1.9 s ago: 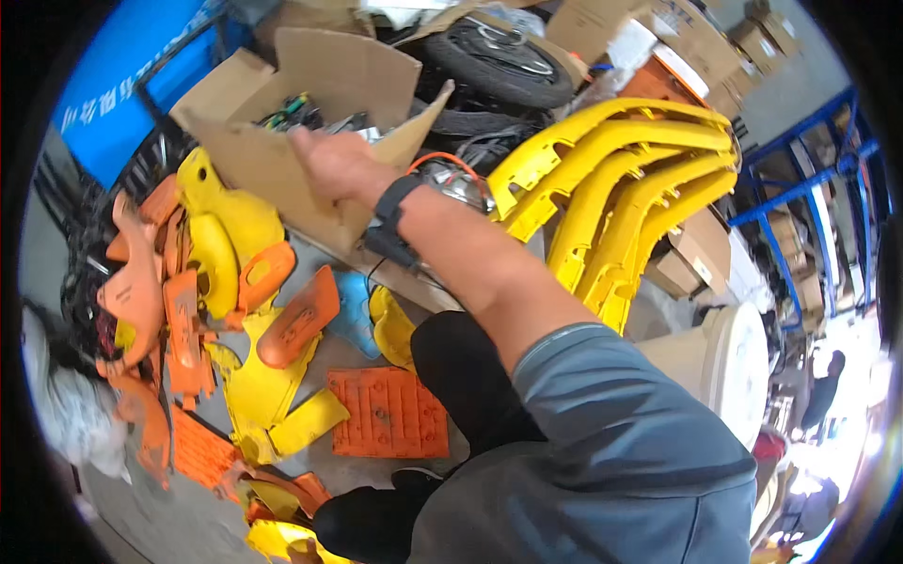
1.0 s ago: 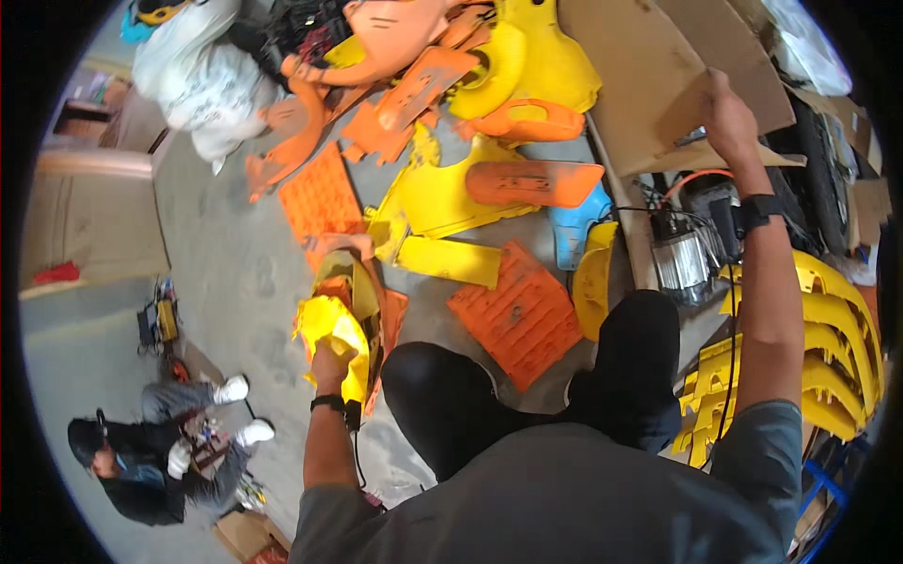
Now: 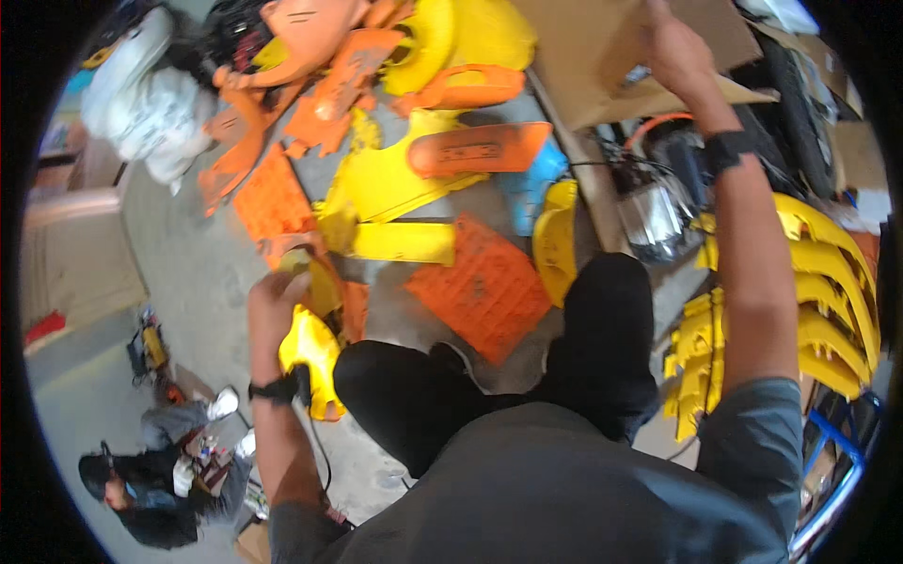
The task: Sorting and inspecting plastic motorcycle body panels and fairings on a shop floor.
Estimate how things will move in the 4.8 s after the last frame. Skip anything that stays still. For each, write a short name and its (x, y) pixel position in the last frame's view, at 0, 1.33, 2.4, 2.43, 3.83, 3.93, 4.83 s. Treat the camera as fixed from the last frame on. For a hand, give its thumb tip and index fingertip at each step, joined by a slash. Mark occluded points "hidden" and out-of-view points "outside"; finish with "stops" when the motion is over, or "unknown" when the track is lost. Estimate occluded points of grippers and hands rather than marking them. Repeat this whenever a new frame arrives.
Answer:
long yellow side panel: (425, 48) (425, 48) (425, 48) (425, 48) (485, 100) (493, 117) hidden
wide flat yellow panel: (398, 172) (410, 173) (401, 209) stops
left hand: (303, 280)/(298, 285) (397, 197)/(394, 206) (390, 161)/(370, 147) (394, 153)/(375, 139) (425, 137)/(428, 130) (422, 152)/(425, 139) unknown
right hand: (650, 36)/(657, 20) (671, 35)/(665, 6) (651, 40)/(651, 13) stops

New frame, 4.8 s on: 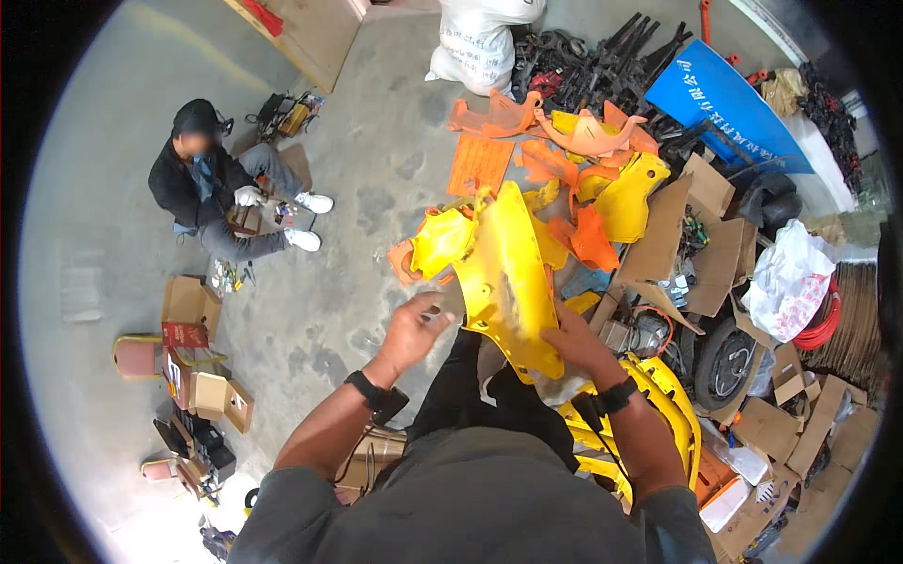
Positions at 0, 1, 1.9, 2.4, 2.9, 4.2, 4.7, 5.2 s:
short yellow front cowl: (442, 240) (442, 240) (442, 240) (442, 240) (442, 240) (442, 240) (450, 248) (406, 276)
long yellow side panel: (508, 275) (526, 340) (538, 278) (577, 309) (519, 325) (464, 267) (517, 268) (501, 246)
left hand: (450, 317)/(446, 294) (467, 326)/(462, 309) (485, 315)/(485, 306) (547, 371)/(538, 357) (445, 320)/(420, 288) (404, 275)/(405, 281) (426, 263)/(421, 258) (381, 297)/(379, 301)
right hand: (545, 331)/(538, 299) (579, 313)/(576, 277) (564, 353)/(565, 323) (594, 353)/(597, 331) (581, 334)/(587, 296) (513, 263)/(512, 254) (548, 274)/(552, 268) (538, 244)/(539, 234)

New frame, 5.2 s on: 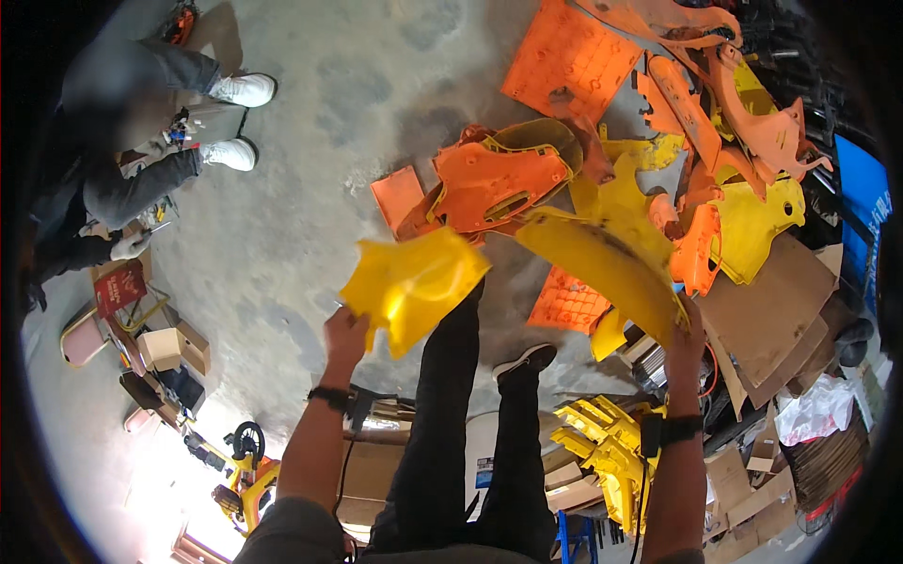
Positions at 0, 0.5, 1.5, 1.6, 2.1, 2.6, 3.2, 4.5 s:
short yellow front cowl: (413, 282) (353, 343) (481, 198) (483, 194) (481, 198) (474, 196) stops
long yellow side panel: (604, 268) (480, 201) hidden hidden hidden hidden hidden hidden
left hand: (367, 314)/(362, 314) (331, 381)/(328, 382) (424, 173)/(423, 163) (424, 170)/(426, 159) (408, 204)/(400, 168) (381, 342)/(367, 321) (527, 416)/(510, 389) (365, 435)/(366, 434)
right hand: (673, 320)/(679, 296) (557, 196)/(554, 172) (564, 340)/(569, 328) (563, 346)/(568, 334) (545, 353)/(549, 340) (606, 409)/(608, 397) (693, 426)/(699, 413) (772, 150)/(780, 139)

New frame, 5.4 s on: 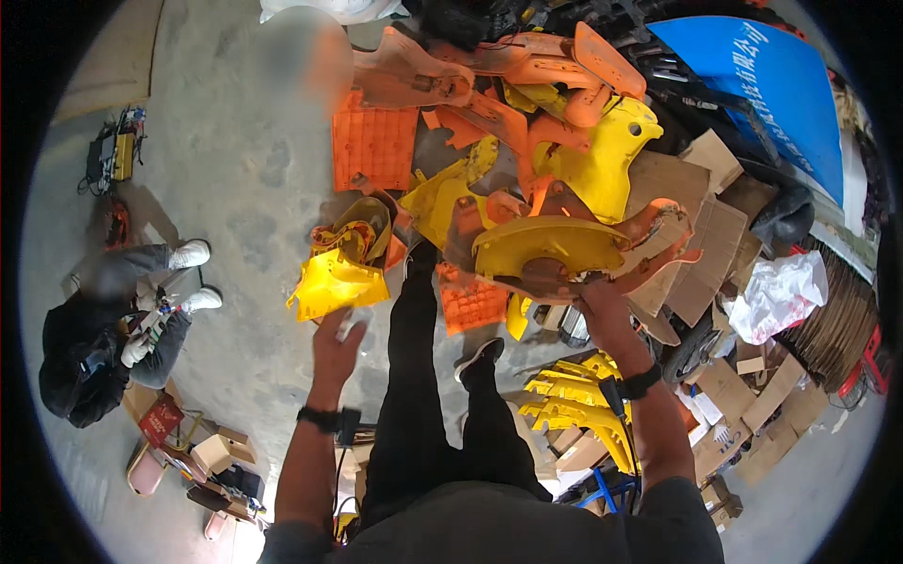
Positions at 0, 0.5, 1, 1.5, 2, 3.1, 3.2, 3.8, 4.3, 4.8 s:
long yellow side panel: (547, 245) (559, 354) (539, 378) (557, 416) (546, 412) (338, 369) (324, 372) (237, 406) (190, 387) (135, 341)
large forked orange fairing: (586, 268) (644, 434) (622, 464) (642, 459) (644, 447) (390, 355) (375, 357) (236, 382) (188, 368) (130, 313)
left hand: (364, 331)/(352, 314) (502, 376)/(497, 356) (489, 484)/(490, 471) (505, 476)/(502, 466) (502, 469)/(494, 457) (349, 454)/(340, 444) (339, 459)/(331, 450) (281, 467)/(275, 464) (228, 467)/(222, 458) (175, 451)/(171, 438)
right hand: (577, 303)/(582, 298) (602, 463)/(602, 461) (609, 487)/(609, 483) (578, 496)/(598, 483) (568, 519)/(594, 503) (572, 473)/(587, 452) (571, 469)/(582, 450) (551, 445)/(553, 435) (510, 437)/(513, 424) (526, 403)/(527, 395)

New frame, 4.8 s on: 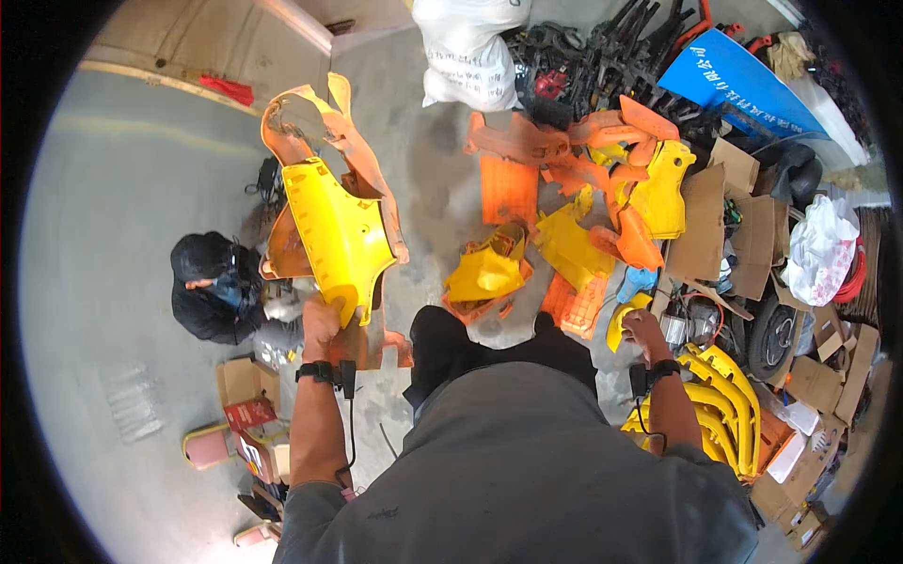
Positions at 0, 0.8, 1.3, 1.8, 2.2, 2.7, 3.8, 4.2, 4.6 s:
long yellow side panel: (339, 237) (338, 128) (377, 48) (469, 55) (513, 123) (511, 147) (509, 153) (515, 168) (511, 154)
large forked orange fairing: (370, 195) (372, 108) (416, 43) (507, 76) (543, 147) (538, 172) (537, 171) (543, 186) (537, 167)
left hand: (341, 299)/(337, 299) (308, 161)/(310, 159) (340, 72)/(344, 73) (425, 51)/(429, 51) (479, 104)/(482, 103) (482, 129)/(485, 127) (483, 145)/(486, 145) (492, 158)/(495, 158) (501, 141)/(502, 138)
right hand: (623, 317)/(624, 319) (532, 262)/(541, 266) (480, 235)/(480, 243) (460, 173)/(459, 182) (478, 163)/(473, 169) (530, 167)/(530, 171) (509, 177)/(515, 179) (513, 194)/(519, 194) (517, 173)/(523, 179)

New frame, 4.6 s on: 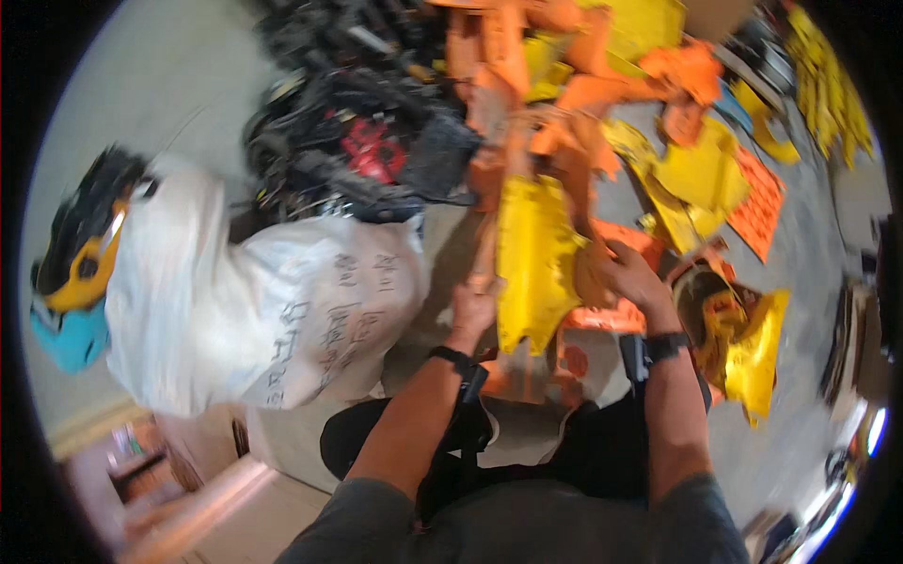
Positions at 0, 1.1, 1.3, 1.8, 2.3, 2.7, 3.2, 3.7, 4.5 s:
long yellow side panel: (533, 262) (441, 253) (415, 241) (386, 212) (423, 197) (476, 227) (515, 234) (504, 222) (504, 222)
large forked orange fairing: (574, 211) (484, 222) (461, 206) (435, 172) (471, 183) (515, 203) (552, 205) (530, 183) (530, 183)
large forked orange fairing: (488, 254) (502, 240) (485, 224) (465, 193) (493, 240) (499, 170) (478, 235) (469, 244) (469, 244)
orange ribbed floorboard: (618, 279) (583, 264) (577, 260) (566, 259) (655, 216) (733, 177) (701, 165) stops
left hand: (498, 278)/(489, 272) (415, 269)/(415, 268) (388, 260)/(398, 264) (358, 240)/(373, 238) (399, 224)/(411, 226) (452, 251)/(449, 250) (497, 272)/(489, 273) (555, 285)/(556, 284) (438, 286)/(434, 275)
right hand: (599, 259)/(598, 246) (586, 305)/(584, 302) (575, 300)/(574, 296) (542, 304)/(538, 300) (707, 250)/(700, 252) (751, 211)/(739, 208) (626, 254)/(622, 254) (679, 155)/(694, 136) (652, 106)/(656, 85)

